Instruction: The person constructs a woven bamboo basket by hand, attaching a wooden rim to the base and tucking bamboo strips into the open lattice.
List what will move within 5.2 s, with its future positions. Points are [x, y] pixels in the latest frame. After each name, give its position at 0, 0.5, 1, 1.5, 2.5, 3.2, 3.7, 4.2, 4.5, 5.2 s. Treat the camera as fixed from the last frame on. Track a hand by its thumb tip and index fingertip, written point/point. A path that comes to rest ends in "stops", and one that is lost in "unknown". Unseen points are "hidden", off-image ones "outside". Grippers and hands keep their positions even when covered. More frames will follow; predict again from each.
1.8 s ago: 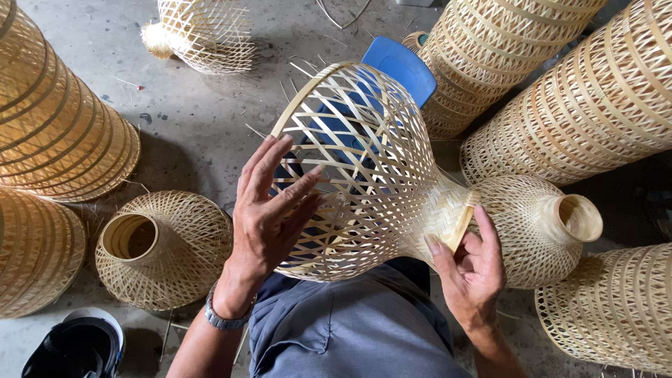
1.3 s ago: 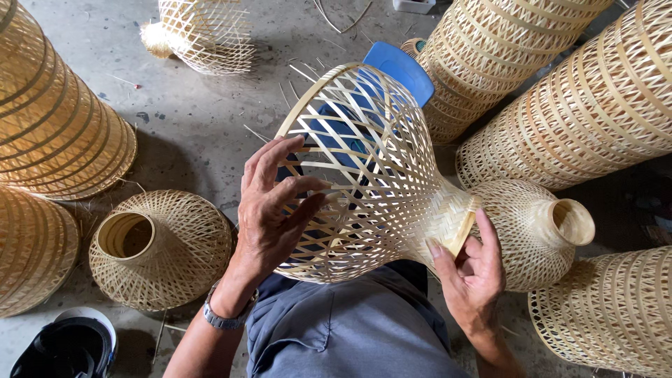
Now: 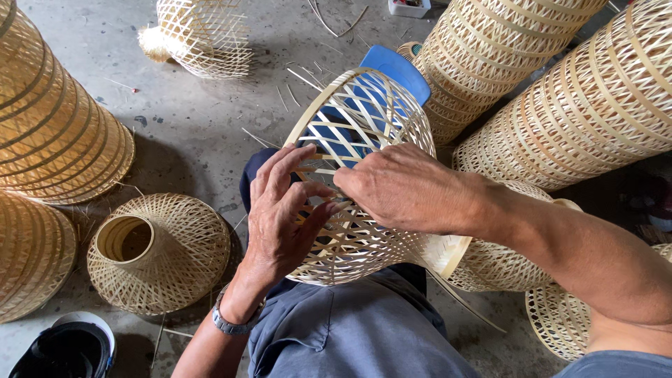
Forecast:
left hand: [334, 206]/[323, 191] [334, 207]/[324, 190] [332, 205]/[325, 188] [334, 207]/[327, 190] [314, 179]/[315, 147] [319, 184]/[320, 145] [319, 186]/[322, 146] [321, 191]/[322, 147] [321, 191]/[321, 148] [321, 184]/[320, 146]
right hand: [355, 189]/[362, 185] [362, 191]/[361, 184] [359, 188]/[357, 180] [334, 172]/[332, 154] [347, 203]/[353, 190] [359, 201]/[349, 184] [368, 208]/[356, 181] [361, 203]/[356, 183] [358, 196]/[366, 189] [354, 194]/[362, 189]

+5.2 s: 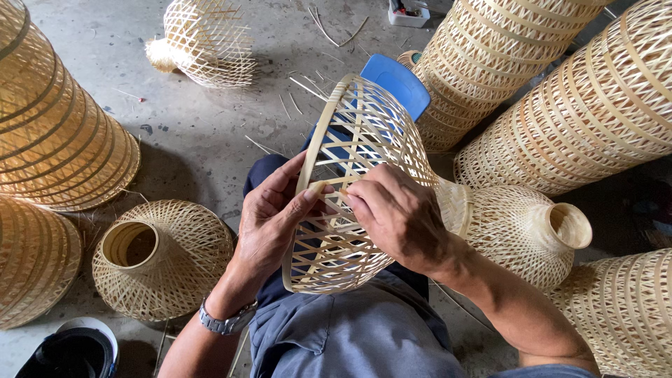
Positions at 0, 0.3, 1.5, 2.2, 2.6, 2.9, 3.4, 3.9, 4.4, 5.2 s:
left hand: [314, 189]/[313, 152] [317, 191]/[316, 152] [319, 194]/[323, 153] [320, 195]/[324, 156] [320, 195]/[324, 154] [321, 198]/[326, 157] [322, 202]/[324, 160] [313, 196]/[313, 154] [319, 199]/[318, 159] [318, 203]/[317, 162]
right hand: [346, 197]/[353, 192] [353, 196]/[363, 194] [361, 210]/[342, 191] [361, 222]/[353, 196] [358, 207]/[361, 190] [350, 189]/[354, 186] [343, 177]/[357, 183] [332, 164]/[344, 174] [320, 158]/[330, 165] [348, 200]/[348, 183]

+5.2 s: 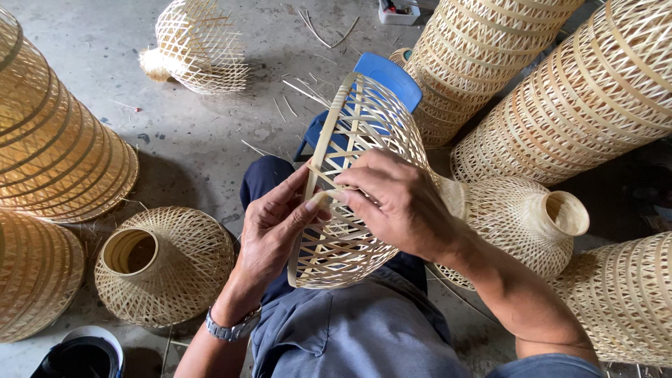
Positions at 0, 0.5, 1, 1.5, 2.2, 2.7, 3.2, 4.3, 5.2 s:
woven bamboo lattice basket with rim: [368, 183] [371, 184] [369, 184] [370, 184] [368, 184] [366, 184] [362, 184] [322, 162] [320, 162]
left hand: [315, 203]/[313, 163] [319, 208]/[320, 167] [318, 204]/[310, 159] [315, 204]/[315, 177] [314, 201]/[308, 160] [315, 199]/[309, 161] [318, 199]/[312, 160] [245, 152]/[240, 127] [238, 154]/[233, 130]
right hand: [344, 199]/[343, 182] [327, 187]/[338, 175] [325, 180]/[320, 166] [318, 181]/[310, 167] [331, 188]/[343, 178] [328, 185]/[332, 179] [330, 174]/[322, 161] [385, 206]/[393, 198] [394, 197]/[393, 188]

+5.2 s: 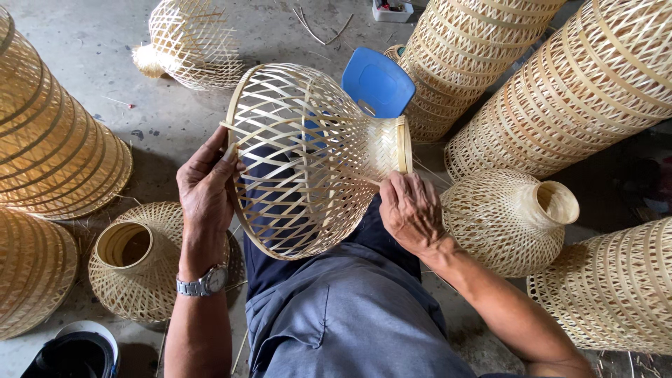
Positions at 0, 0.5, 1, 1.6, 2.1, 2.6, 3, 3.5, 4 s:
woven bamboo lattice basket with rim: [313, 158] [314, 157] [316, 156] [322, 159] [352, 169] stops
left hand: [230, 151]/[225, 127] [228, 154]/[223, 128] [236, 154]/[230, 126] [246, 164]/[237, 134] [293, 194]/[282, 154] [301, 199]/[292, 161] stops
right hand: [388, 191]/[387, 182] [368, 186]/[382, 187] [371, 186]/[379, 191] [373, 187]/[377, 168] [318, 176]/[317, 166] [313, 179]/[321, 175] [308, 175]/[322, 173] [311, 166]/[321, 169] [303, 172]/[314, 169]

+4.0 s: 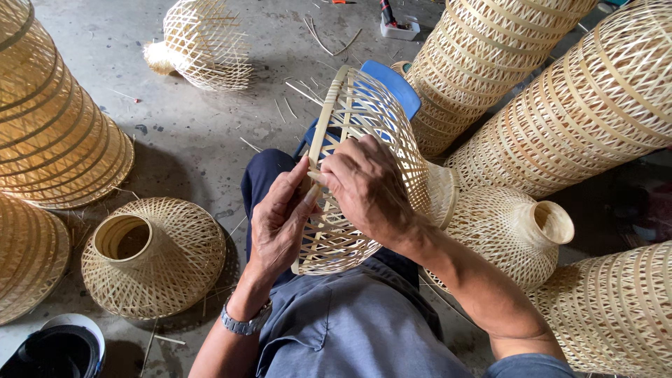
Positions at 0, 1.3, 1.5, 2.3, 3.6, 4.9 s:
right hand: [320, 172]/[330, 170] [339, 182]/[332, 177] [342, 183]/[335, 182] [331, 179]/[326, 177] [334, 185]/[337, 180] [338, 182]/[340, 180]

